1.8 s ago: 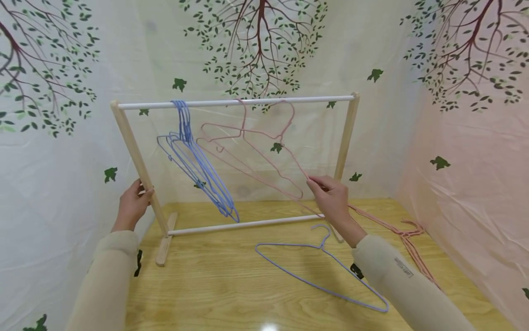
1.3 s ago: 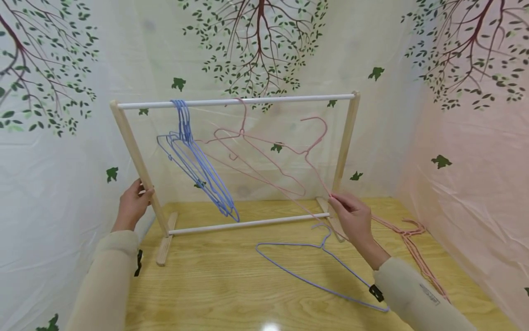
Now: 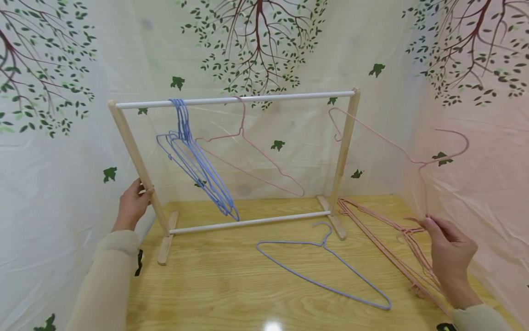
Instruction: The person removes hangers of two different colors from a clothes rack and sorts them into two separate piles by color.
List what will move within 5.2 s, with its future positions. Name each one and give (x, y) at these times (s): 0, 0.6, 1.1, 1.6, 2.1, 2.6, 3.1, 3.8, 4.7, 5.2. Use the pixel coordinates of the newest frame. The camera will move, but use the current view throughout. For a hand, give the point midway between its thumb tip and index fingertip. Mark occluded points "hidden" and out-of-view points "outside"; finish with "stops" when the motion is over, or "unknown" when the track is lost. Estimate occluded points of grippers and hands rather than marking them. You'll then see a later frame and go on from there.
pink wire hanger with small side hooks: (405, 188) (431, 203) (404, 230) (399, 247) stops
pink wire hanger with notched shoulders: (246, 154) (246, 154) (246, 154) (246, 154) (246, 154) (246, 154) (246, 154) (244, 154) (264, 148) (284, 153)
right hand: (427, 217) (456, 231) (426, 246) (426, 249) (427, 242) (379, 215) (307, 176) (271, 165) (295, 166) (318, 173)

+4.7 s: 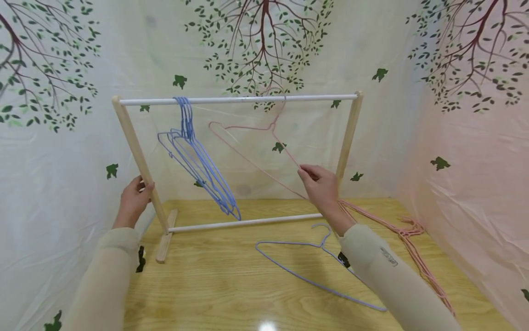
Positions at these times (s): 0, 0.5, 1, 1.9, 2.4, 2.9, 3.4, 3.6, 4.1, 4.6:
pink wire hanger with notched shoulders: (269, 150) (288, 155) (312, 168) (374, 185) (412, 195) (441, 207) (408, 231) (402, 247) (395, 250) (395, 250)
right hand: (299, 168) (322, 176) (348, 189) (404, 212) (439, 220) (464, 233) (427, 249) (420, 253) (423, 251) (411, 242)

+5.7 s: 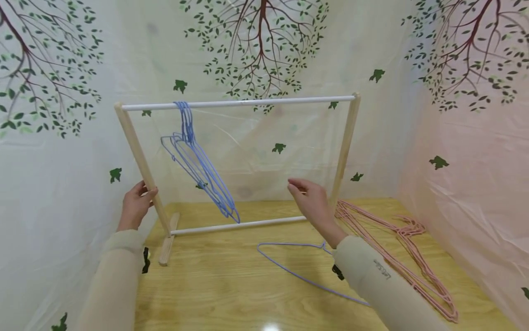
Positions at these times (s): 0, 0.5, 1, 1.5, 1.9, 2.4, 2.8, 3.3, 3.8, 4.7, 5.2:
light blue wire hanger: (203, 165) (203, 165) (202, 167) (206, 163) (220, 156) (255, 159) (283, 169) (304, 194) (312, 236) (318, 261) (316, 265)
right hand: (289, 183) (233, 174) (217, 176) (231, 168) (248, 166) (287, 174) (315, 187) (338, 212) (350, 252) (358, 271) (356, 259)

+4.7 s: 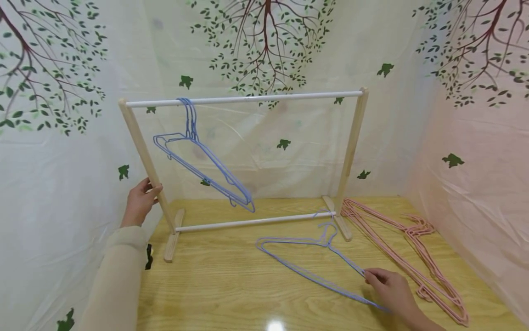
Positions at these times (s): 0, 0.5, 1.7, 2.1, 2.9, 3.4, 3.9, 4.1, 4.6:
light blue wire hanger: hidden (207, 164) (207, 164) (207, 164) (207, 166) (209, 165) (223, 156) (233, 155) (271, 166)
right hand: (364, 273) (362, 260) (281, 190) (249, 174) (220, 174) (225, 171) (244, 165) (258, 168) (300, 184)

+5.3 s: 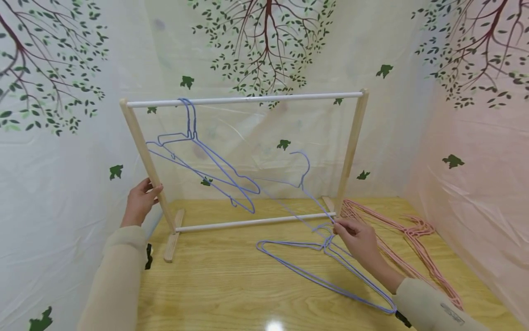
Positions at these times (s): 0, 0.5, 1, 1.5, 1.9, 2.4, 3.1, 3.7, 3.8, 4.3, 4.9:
light blue wire hanger: (300, 206) (304, 234) (305, 253) (282, 248) stops
blue wire hanger with notched shoulders: (201, 160) (201, 160) (201, 160) (201, 160) (201, 160) (201, 160) (201, 160) (201, 160) (201, 160) (201, 158) (210, 153)
right hand: (334, 225) (344, 256) (352, 274) (359, 267) (353, 260) (323, 233) (277, 178) (237, 163) (234, 164) (229, 166) (240, 163)

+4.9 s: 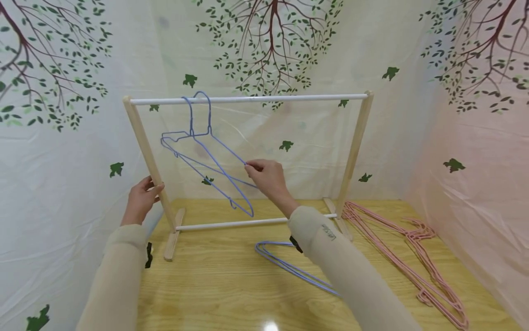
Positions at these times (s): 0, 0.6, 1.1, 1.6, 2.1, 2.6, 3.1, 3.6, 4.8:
blue wire hanger with notched shoulders: (215, 155) (238, 152) (270, 158) (303, 188) (316, 221) (314, 252) (318, 259) (319, 267) (319, 267)
right hand: (246, 165) (269, 165) (303, 177) (339, 209) (353, 240) (356, 269) (356, 271) (363, 266) (293, 207)

